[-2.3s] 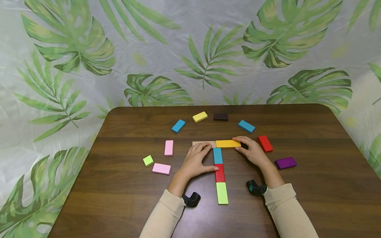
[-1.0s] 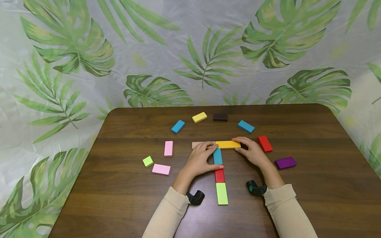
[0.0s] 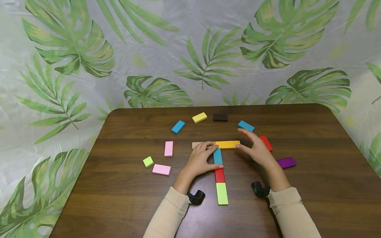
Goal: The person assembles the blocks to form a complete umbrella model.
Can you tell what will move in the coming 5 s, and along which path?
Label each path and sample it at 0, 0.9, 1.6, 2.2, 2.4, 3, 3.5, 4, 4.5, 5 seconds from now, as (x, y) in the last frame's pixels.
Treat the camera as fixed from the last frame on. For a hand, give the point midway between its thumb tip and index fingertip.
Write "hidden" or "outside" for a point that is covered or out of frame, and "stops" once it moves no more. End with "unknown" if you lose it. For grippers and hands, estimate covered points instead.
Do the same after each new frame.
red block: (266, 142) (266, 142) (266, 142) (266, 142) (266, 142) (263, 144) (261, 141) (257, 139) (250, 137) (246, 138)
right hand: (239, 137) (261, 136) (269, 140) (268, 141) (267, 141) (264, 142) (263, 140) (258, 138) (252, 137) (247, 138)

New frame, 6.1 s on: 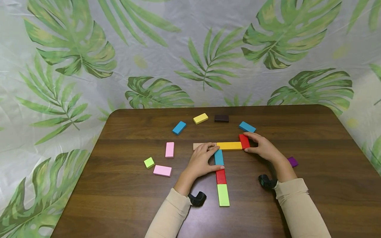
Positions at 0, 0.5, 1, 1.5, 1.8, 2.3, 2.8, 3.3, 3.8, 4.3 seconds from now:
right hand: (246, 141) (247, 139) (250, 132) (254, 130) (254, 130) (254, 130) (254, 130) (254, 127) (250, 126) (247, 127)

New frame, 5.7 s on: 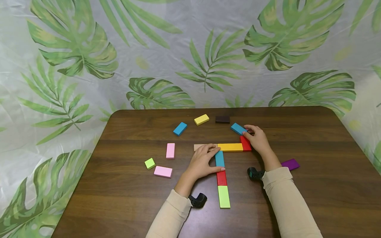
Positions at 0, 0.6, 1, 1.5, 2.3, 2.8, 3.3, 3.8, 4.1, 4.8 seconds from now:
right hand: (246, 129) (245, 130) (245, 130) (245, 130) (239, 122) (234, 119) (230, 118) stops

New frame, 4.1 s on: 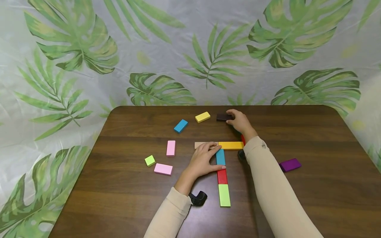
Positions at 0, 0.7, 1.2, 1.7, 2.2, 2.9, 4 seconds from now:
right hand: (229, 117) (230, 116) (231, 118) (232, 118) (232, 119) (234, 114) (243, 122)

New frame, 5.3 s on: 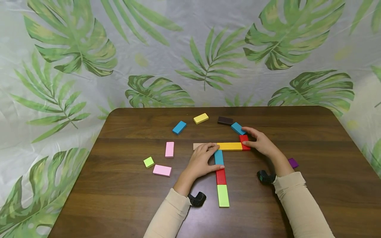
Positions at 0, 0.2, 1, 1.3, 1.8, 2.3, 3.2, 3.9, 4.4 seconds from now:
pink block: (170, 149) (170, 149) (170, 149) (170, 149) (170, 149) (170, 149) (170, 151) (174, 147) (181, 142)
left hand: (223, 155) (222, 152) (209, 144) (199, 141) (183, 141) (177, 145) (174, 150) (178, 146) (185, 142)

